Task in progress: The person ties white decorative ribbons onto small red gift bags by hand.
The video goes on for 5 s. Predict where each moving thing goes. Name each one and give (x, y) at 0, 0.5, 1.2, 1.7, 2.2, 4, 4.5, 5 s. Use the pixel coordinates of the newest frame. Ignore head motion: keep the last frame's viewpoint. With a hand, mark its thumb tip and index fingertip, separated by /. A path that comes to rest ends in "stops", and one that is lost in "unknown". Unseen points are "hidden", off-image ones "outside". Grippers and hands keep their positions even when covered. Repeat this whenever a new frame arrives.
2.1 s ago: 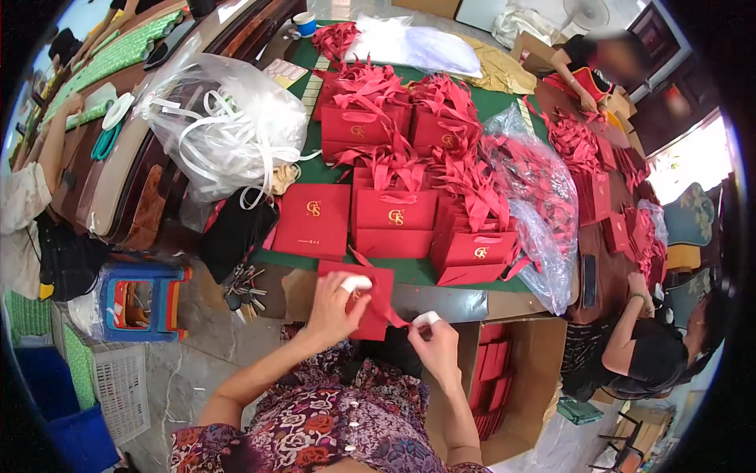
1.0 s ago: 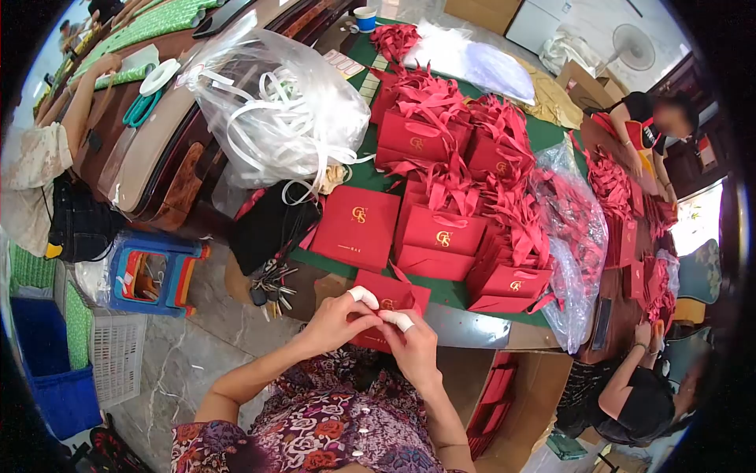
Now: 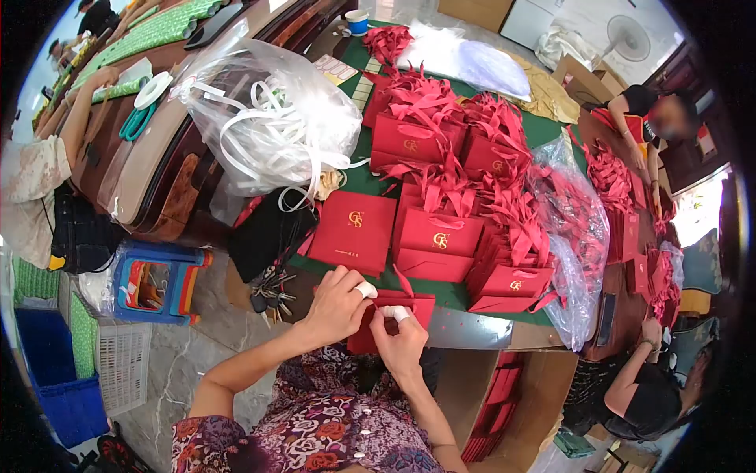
red gift bag with gold logo: (390, 322) (400, 318) (397, 350) hidden hidden hidden hidden hidden
red ribbon handle: (404, 291) (401, 288) (404, 338) hidden hidden hidden hidden hidden
left hand: (366, 303)/(370, 293) (368, 309)/(368, 302) (393, 329)/(385, 313) (401, 359)/(396, 357) (409, 358)/(405, 360) unknown
right hand: (379, 313)/(384, 310) (375, 316)/(382, 316) (412, 328)/(415, 319) (411, 346)/(412, 341) (421, 331)/(419, 329) unknown

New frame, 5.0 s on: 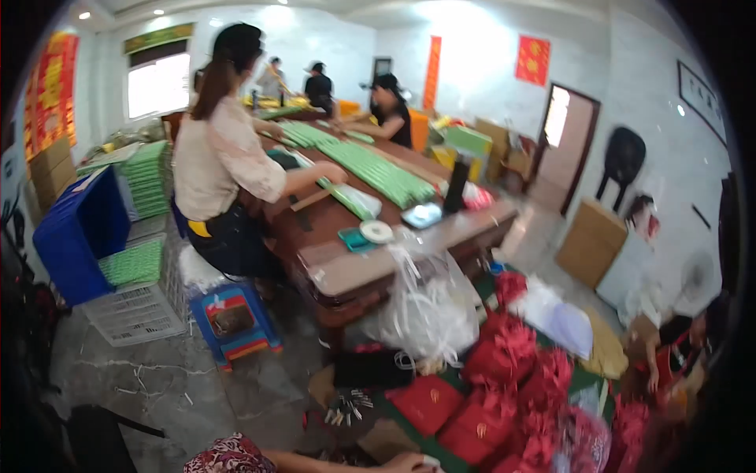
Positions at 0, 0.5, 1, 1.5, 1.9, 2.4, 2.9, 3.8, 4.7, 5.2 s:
red ribbon handle: hidden outside outside outside outside outside outside (441, 442) hidden hidden

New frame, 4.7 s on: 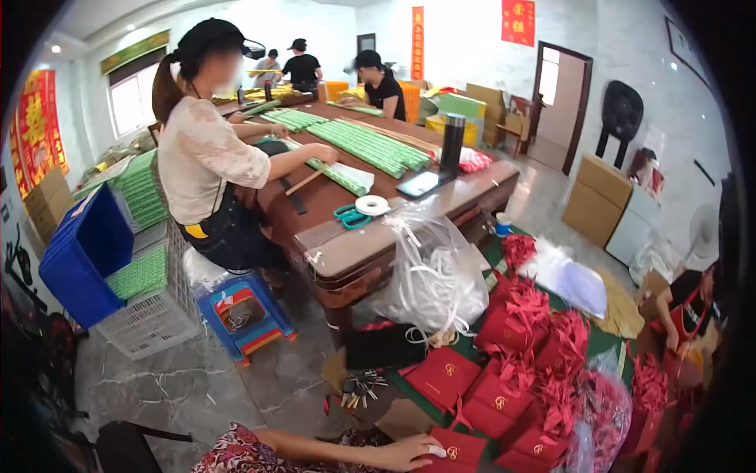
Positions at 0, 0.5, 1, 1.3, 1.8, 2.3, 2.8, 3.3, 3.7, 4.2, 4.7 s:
red ribbon handle: hidden hidden hidden outside (459, 471) (469, 455) (468, 455) (469, 451) (452, 466) (454, 468) (464, 455)

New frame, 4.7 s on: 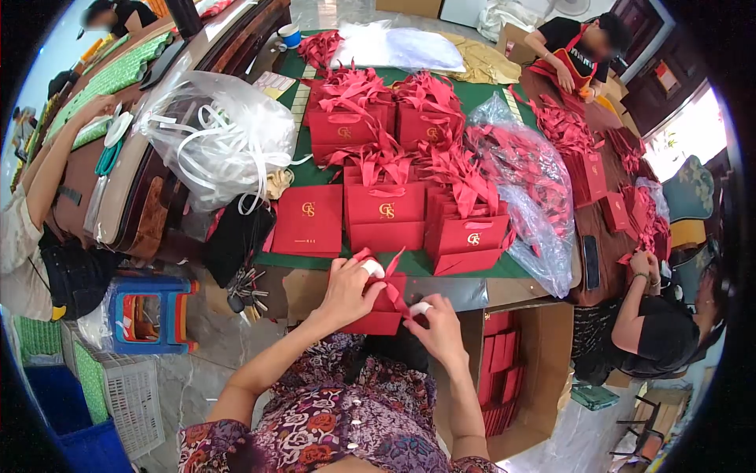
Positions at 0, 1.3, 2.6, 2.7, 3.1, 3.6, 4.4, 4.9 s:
red gift bag with gold logo: (376, 305) (365, 300) (360, 301) (361, 303) (361, 305) (365, 304) (372, 314) (375, 320)
red ribbon handle: (359, 255) (364, 253) (364, 252) (365, 253) (366, 253) (364, 255) (368, 262) (371, 267)
red ribbon handle: (396, 291) (384, 294) (394, 273) (395, 275) (396, 280) (394, 278) (378, 322) (383, 314)
left hand: (382, 285)/(378, 277) (364, 313)/(370, 309) (339, 277)/(339, 259) (341, 281)/(342, 264) (343, 283)/(342, 275) (346, 281)/(346, 274) (359, 307)/(362, 299) (369, 299)/(363, 283)
right hand: (410, 320)/(415, 312) (406, 275)/(409, 281) (359, 285)/(365, 282) (357, 282)/(364, 280) (356, 284)/(364, 281) (354, 290)/(359, 282) (368, 290)/(370, 287) (378, 268)/(379, 269)

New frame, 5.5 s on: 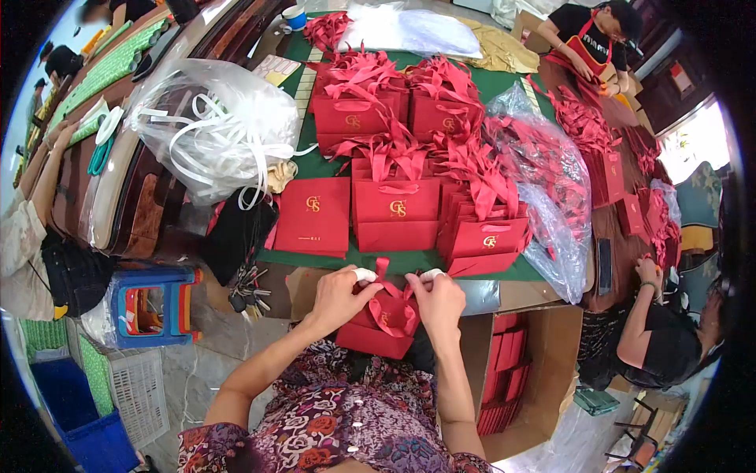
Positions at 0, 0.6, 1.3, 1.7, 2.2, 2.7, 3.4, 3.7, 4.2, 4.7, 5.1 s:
red gift bag with gold logo: (378, 324) (384, 322) (378, 335) (375, 255) (405, 229) stops
red gift bag with gold logo: (313, 214) (313, 214) (313, 214) (313, 214) (313, 214) (312, 224) (324, 280) (321, 281) (321, 281) (327, 283) (344, 315)
red ribbon handle: (382, 267) (385, 279) (388, 294) hidden hidden hidden hidden hidden hidden hidden hidden
red ribbon handle: (393, 319) (392, 316) (416, 278) (374, 175) (409, 192) hidden hidden hidden hidden hidden hidden
red ribbon handle: hidden hidden hidden hidden hidden hidden (525, 249) (491, 283) (444, 304) (446, 302) (437, 307)
left hand: (380, 287)/(371, 279) (390, 293)/(388, 287) (358, 324)/(361, 303) (345, 249)/(347, 226) (390, 230)/(360, 196) (340, 276)/(317, 240) (341, 324)/(332, 293) (379, 318)/(389, 298) (397, 331)/(401, 320) (330, 270)/(320, 242) (346, 303)/(341, 285)
right hand: (416, 277)/(426, 281) (399, 285)/(398, 277) (442, 254)/(443, 249) (444, 277)/(445, 261) (392, 285)/(404, 256) (402, 286)/(414, 265) (518, 264)/(521, 262) (474, 311)/(478, 310) (402, 322)/(407, 315) (406, 315)/(401, 303) (365, 303)/(366, 292)

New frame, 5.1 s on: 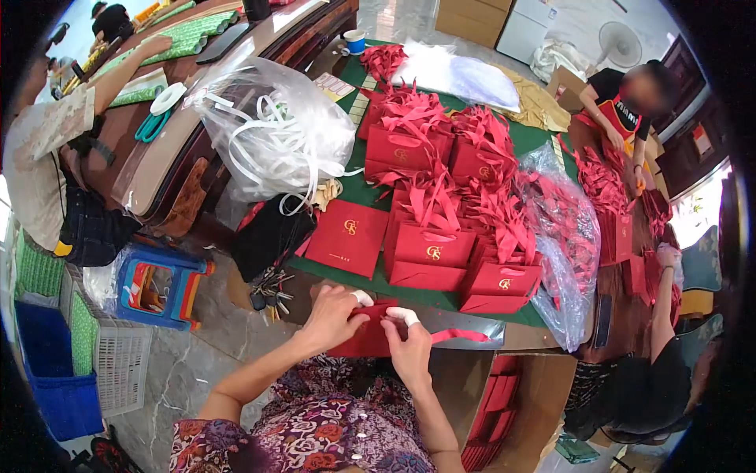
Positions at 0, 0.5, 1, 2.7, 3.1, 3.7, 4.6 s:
red gift bag with gold logo: (364, 330) (375, 339) (376, 352) hidden hidden (380, 324) (386, 321)
red ribbon handle: (451, 335) (453, 335) (453, 340) hidden hidden (432, 330) (415, 322)
left hand: (368, 319)/(367, 301) (378, 328)/(385, 313) (386, 325)/(393, 314) unknown
right hand: (387, 321)/(389, 312) (391, 324)/(398, 322) (399, 324)/(402, 321) unknown

